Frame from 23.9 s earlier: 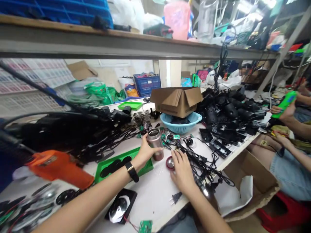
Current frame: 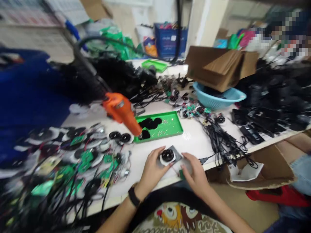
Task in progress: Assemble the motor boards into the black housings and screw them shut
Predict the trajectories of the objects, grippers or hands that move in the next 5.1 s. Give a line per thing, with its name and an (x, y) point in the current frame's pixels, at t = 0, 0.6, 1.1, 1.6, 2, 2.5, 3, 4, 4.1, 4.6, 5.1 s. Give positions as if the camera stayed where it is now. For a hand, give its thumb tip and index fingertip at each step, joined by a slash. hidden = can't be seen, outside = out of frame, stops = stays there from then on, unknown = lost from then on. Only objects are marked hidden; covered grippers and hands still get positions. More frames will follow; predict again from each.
black housing with motor and wired green board: (169, 156) (170, 158) (171, 160) (173, 162) (174, 163) (176, 163) (174, 162) (170, 167) (170, 166) (169, 169) (172, 163)
left hand: (170, 163)/(165, 150) (175, 168)/(167, 148) (173, 166)/(167, 150) (178, 175)/(169, 153) (177, 178)/(170, 157) (178, 177)/(171, 156) (176, 175)/(167, 155) (178, 178)/(165, 169) (178, 179)/(163, 172) (178, 180)/(157, 179) (167, 169)/(164, 163)
right hand: (184, 168)/(182, 157) (179, 160)/(177, 155) (182, 161)/(178, 156) (175, 164)/(171, 151) (172, 166)/(169, 151) (172, 164)/(168, 149) (175, 169)/(170, 152) (175, 169)/(174, 154) (174, 169)/(173, 153) (169, 172)/(167, 154) (178, 169)/(170, 152)

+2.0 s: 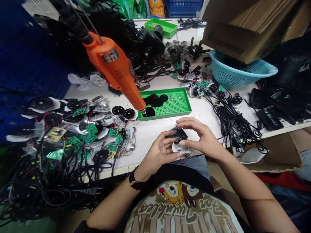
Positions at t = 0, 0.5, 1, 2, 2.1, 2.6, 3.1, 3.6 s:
black housing with motor and wired green board: (180, 140) (182, 141) (180, 140) (176, 144) (176, 143) (174, 146) (178, 140) (178, 144)
left hand: (182, 155)/(176, 134) (183, 155)/(176, 134) (182, 152)/(173, 132) (183, 155)/(171, 145) (183, 155)/(169, 148) (183, 157)/(161, 154) (173, 146)/(169, 139) (169, 143)/(181, 145)
right hand: (178, 143)/(176, 128) (179, 141)/(175, 125) (181, 146)/(177, 129) (181, 147)/(180, 131) (180, 147)/(179, 130) (175, 149)/(173, 131) (184, 147)/(177, 129) (178, 154)/(173, 129)

